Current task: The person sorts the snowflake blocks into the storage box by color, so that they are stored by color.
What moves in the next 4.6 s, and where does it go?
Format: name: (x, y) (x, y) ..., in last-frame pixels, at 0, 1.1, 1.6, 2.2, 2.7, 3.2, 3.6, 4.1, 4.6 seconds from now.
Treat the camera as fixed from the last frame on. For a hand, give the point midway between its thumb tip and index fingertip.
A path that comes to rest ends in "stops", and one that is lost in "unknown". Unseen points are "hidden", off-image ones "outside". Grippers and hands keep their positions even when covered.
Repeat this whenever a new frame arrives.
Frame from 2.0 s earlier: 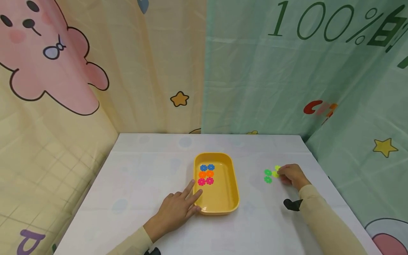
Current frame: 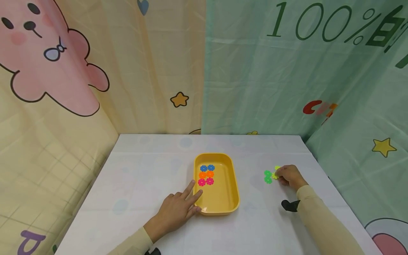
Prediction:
yellow snowflake block: (275, 176) (257, 162) (245, 158) (236, 159) (225, 161) (216, 169) (209, 177) (206, 186) (204, 190)
right hand: (278, 175) (259, 161) (247, 157) (238, 157) (226, 160) (217, 167) (210, 175) (207, 185) (205, 189)

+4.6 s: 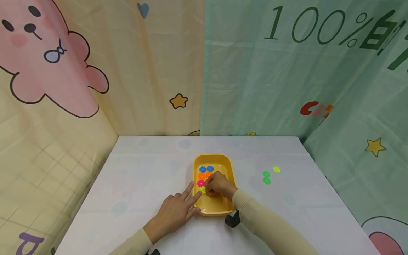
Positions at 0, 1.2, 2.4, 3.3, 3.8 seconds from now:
right hand: (204, 190) (208, 178) (256, 159) (275, 162) (283, 167)

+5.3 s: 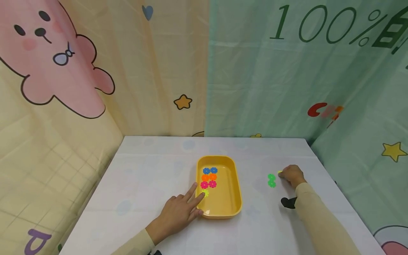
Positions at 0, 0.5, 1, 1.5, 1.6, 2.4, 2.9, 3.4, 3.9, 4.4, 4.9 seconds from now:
yellow snowflake block: (281, 172) (282, 174) (280, 173) (274, 167) (272, 164) (258, 155) (248, 153) (241, 155) (233, 159) (224, 167) (215, 179)
right hand: (283, 175) (285, 175) (284, 174) (277, 166) (275, 164) (260, 154) (250, 151) (243, 154) (235, 158) (225, 165) (216, 178)

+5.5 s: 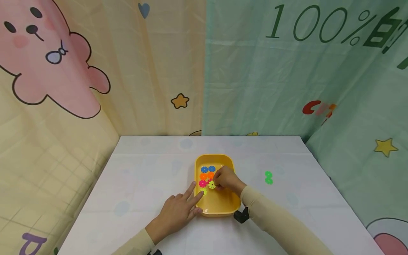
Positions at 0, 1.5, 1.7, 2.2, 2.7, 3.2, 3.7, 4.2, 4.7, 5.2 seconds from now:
right hand: (212, 185) (215, 176) (222, 170) (241, 164) (259, 163) (274, 170) (272, 173) (269, 175) stops

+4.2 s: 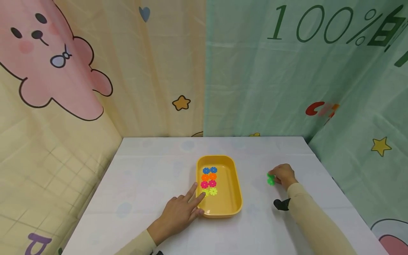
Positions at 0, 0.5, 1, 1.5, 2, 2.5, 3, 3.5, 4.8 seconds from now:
green snowflake block: (271, 176) (270, 177) (269, 178) (263, 173) (258, 167) (243, 164) (228, 173) (218, 184) (207, 201)
right hand: (271, 174) (270, 176) (268, 175) (264, 171) (258, 165) (243, 161) (227, 170) (217, 181) (206, 200)

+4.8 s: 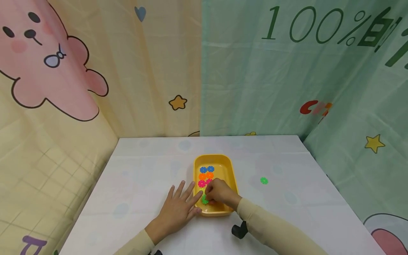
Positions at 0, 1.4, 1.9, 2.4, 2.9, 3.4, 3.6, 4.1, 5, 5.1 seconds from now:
right hand: (204, 198) (217, 181) (243, 171) (261, 173) (270, 176) (271, 177) (268, 177) (264, 180) (261, 180) (260, 179)

